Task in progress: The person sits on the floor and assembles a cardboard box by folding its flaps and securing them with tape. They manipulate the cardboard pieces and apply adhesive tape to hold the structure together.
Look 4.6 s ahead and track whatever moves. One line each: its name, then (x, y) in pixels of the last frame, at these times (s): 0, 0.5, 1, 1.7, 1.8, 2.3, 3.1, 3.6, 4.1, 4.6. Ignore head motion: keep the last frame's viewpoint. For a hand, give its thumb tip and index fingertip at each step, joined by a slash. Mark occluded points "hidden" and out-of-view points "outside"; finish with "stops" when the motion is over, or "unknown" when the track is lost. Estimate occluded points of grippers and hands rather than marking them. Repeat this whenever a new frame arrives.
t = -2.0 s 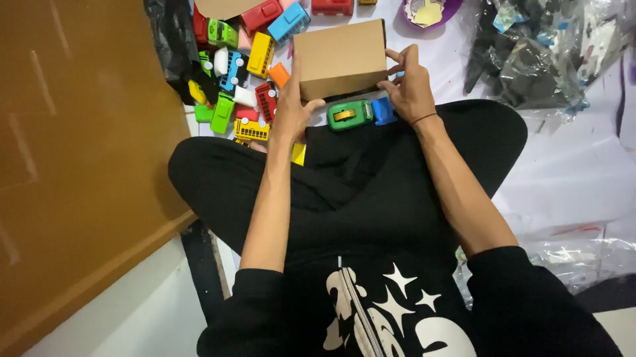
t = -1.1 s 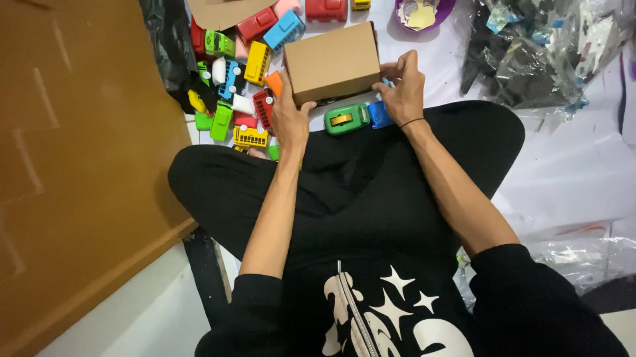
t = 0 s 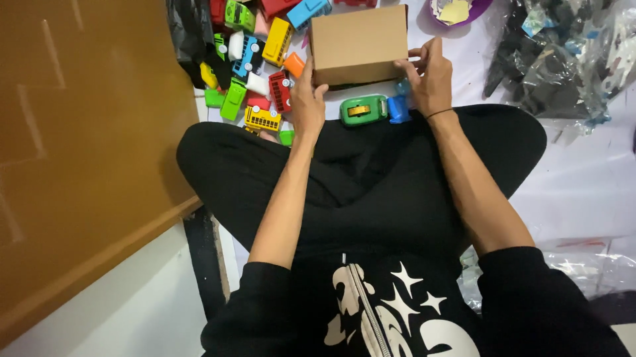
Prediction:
brown cardboard box: (359, 46) (358, 51) (359, 42) (373, 45) (379, 57) (374, 164) (388, 160) (373, 175) (373, 174) (376, 153)
left hand: (324, 86)/(310, 55) (329, 93)/(315, 73) (300, 44)/(320, 64) (313, 58)/(292, 32) (285, 74)/(294, 37) (296, 148)/(309, 130) (282, 155)/(320, 126) (283, 143)/(332, 121) (302, 120)/(323, 114) (314, 106)/(312, 101)
right hand: (395, 59)/(423, 59) (395, 72)/(425, 61) (416, 56)/(436, 43) (420, 50)/(449, 46) (440, 74)/(467, 65) (422, 254)/(465, 214) (485, 174)/(508, 155) (435, 202)/(468, 175) (397, 218)/(433, 187) (405, 181)/(429, 155)

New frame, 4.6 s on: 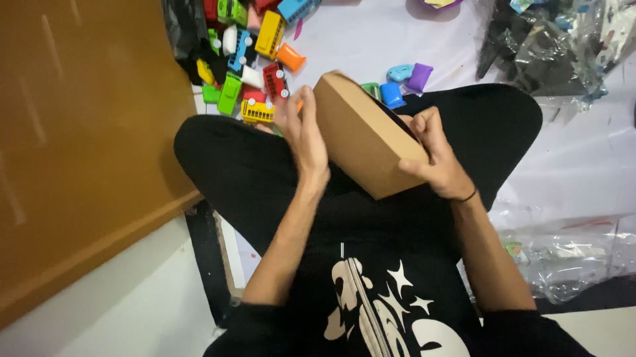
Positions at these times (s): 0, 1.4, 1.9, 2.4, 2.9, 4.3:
brown cardboard box: (369, 134) (377, 185) (378, 191) (377, 194) (371, 194) (371, 200)
left hand: (304, 88)/(304, 87) (353, 140)/(364, 110) (359, 150)/(363, 116) (366, 159)/(373, 122) (360, 160)/(368, 124) (363, 152)/(373, 132)
right hand: (399, 159)/(422, 133) (406, 148)/(429, 142) (385, 171)/(435, 162) (400, 174)/(447, 159) (384, 178)/(409, 166) (379, 188)/(380, 140)

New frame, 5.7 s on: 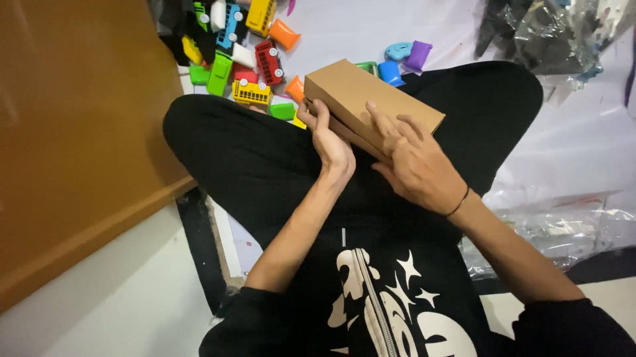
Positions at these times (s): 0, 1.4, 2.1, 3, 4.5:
brown cardboard box: (372, 107) (397, 136) (410, 134) (415, 134) (407, 73)
left hand: (315, 103)/(308, 96) (352, 155)/(345, 127) (356, 158)/(357, 146) (354, 158)/(353, 148) (349, 84)/(344, 76)
right hand: (372, 160)/(390, 152) (356, 137)/(381, 127) (363, 144)/(384, 135) (362, 148)/(367, 140) (435, 132)/(433, 125)

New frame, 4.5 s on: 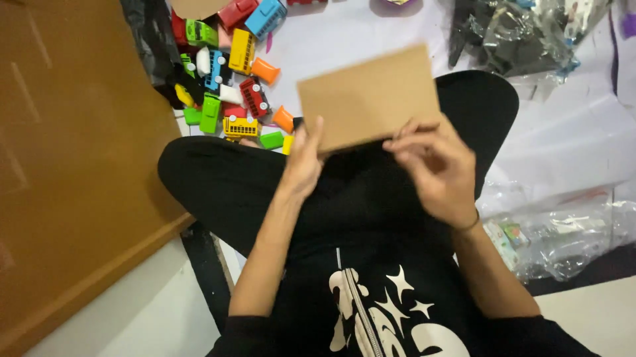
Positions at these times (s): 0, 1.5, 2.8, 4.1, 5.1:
brown cardboard box: (369, 99) (320, 42) (322, 39) (324, 35) (327, 38)
left hand: (320, 114)/(319, 105) (322, 71)/(339, 53) (289, 90)/(286, 80) (285, 76)/(291, 74) (288, 68)/(283, 70)
right hand: (395, 153)/(392, 147) (367, 44)/(374, 37) (286, 80)/(284, 63) (298, 67)/(290, 69) (341, 81)/(347, 80)

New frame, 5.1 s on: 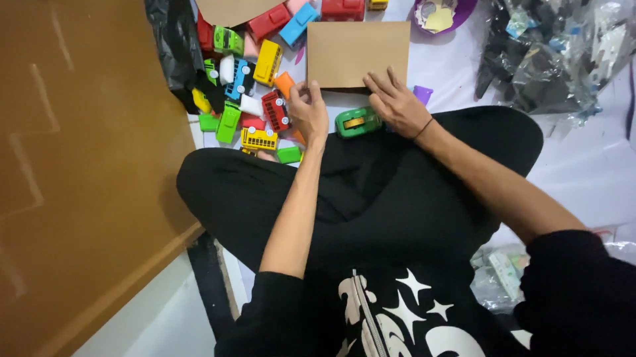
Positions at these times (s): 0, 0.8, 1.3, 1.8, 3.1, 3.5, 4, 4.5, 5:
left hand: (313, 81)/(306, 82) (345, 90)/(351, 71) (345, 90)/(349, 82) (354, 81)/(356, 67) (363, 81)/(359, 84) (361, 83)/(354, 84) (362, 81)/(356, 82) (358, 88)/(357, 88) (353, 87)/(361, 83)
right hand: (368, 101)/(375, 100) (371, 101)/(376, 100) (376, 80)/(376, 74) (358, 86)/(358, 77) (365, 91)/(366, 107) (363, 92)/(367, 98) (359, 88)/(359, 95) (363, 92)/(369, 95) (443, 15)/(436, 9)

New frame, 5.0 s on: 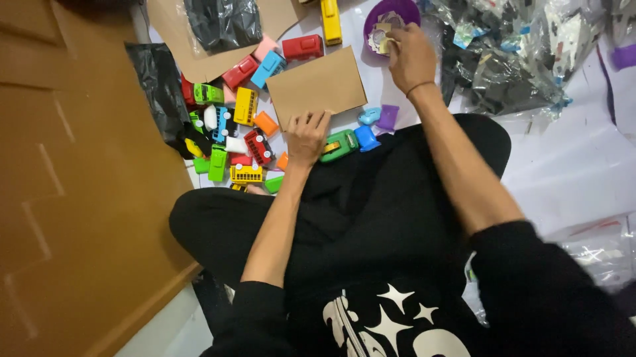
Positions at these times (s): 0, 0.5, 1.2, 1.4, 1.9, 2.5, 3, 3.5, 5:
brown cardboard box: (317, 88) (316, 94) (312, 105) stops
small sticker with yellow backing: hidden (385, 36) (355, 106) (340, 130) (313, 152) (327, 186) (329, 184) (338, 176) (318, 210)
left hand: (321, 118)/(328, 113) (320, 122)/(326, 121) (338, 123)/(337, 109) (331, 129)/(330, 119) (312, 153)/(313, 147) (321, 190)/(328, 186) (334, 196)/(335, 197) (339, 186)/(337, 186) (314, 215)/(314, 208)
right hand: (393, 41)/(387, 37) (382, 39)/(395, 29) (354, 103)/(364, 89) (337, 133)/(350, 115) (317, 161)/(311, 165) (325, 184)/(327, 184) (336, 180)/(344, 195) (346, 170)/(345, 185) (321, 214)/(323, 214)

